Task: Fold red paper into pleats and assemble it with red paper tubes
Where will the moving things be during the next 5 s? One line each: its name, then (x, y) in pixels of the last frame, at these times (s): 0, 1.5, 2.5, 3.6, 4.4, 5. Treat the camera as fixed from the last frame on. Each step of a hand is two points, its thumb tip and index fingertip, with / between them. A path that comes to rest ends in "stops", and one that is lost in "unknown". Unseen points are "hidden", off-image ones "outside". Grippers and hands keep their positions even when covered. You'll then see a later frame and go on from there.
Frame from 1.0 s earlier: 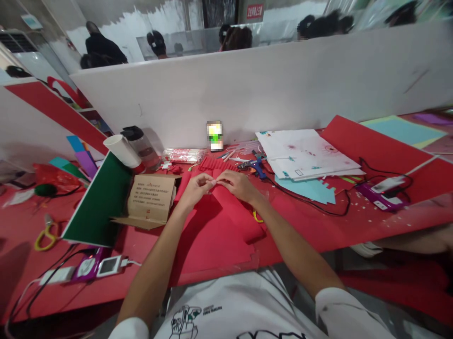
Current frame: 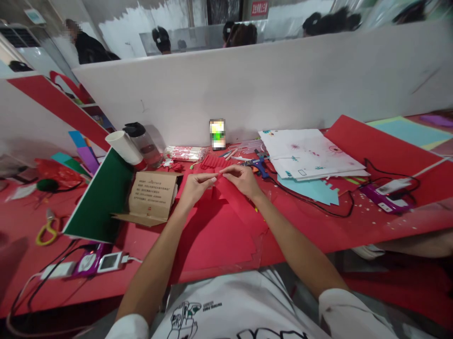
red paper strip: (238, 202) (232, 207) (231, 214) (224, 200) (230, 205) (234, 204)
left hand: (217, 179)/(218, 174) (216, 181)/(217, 183) (218, 181)/(215, 184) (220, 182)/(215, 187) (217, 179)/(219, 175) (218, 179)/(219, 176)

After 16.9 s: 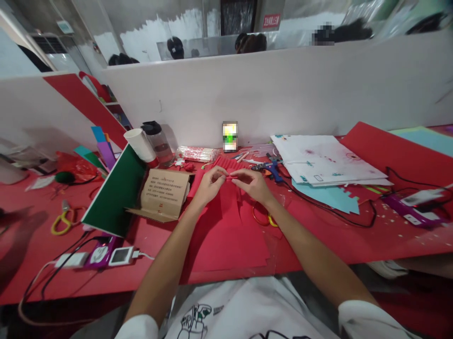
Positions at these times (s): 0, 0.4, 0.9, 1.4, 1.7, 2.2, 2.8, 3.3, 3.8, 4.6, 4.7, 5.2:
red paper strip: (229, 198) (229, 198) (230, 199) (231, 199) (233, 199) (235, 199) (236, 201) (236, 200) (238, 201) (236, 198) stops

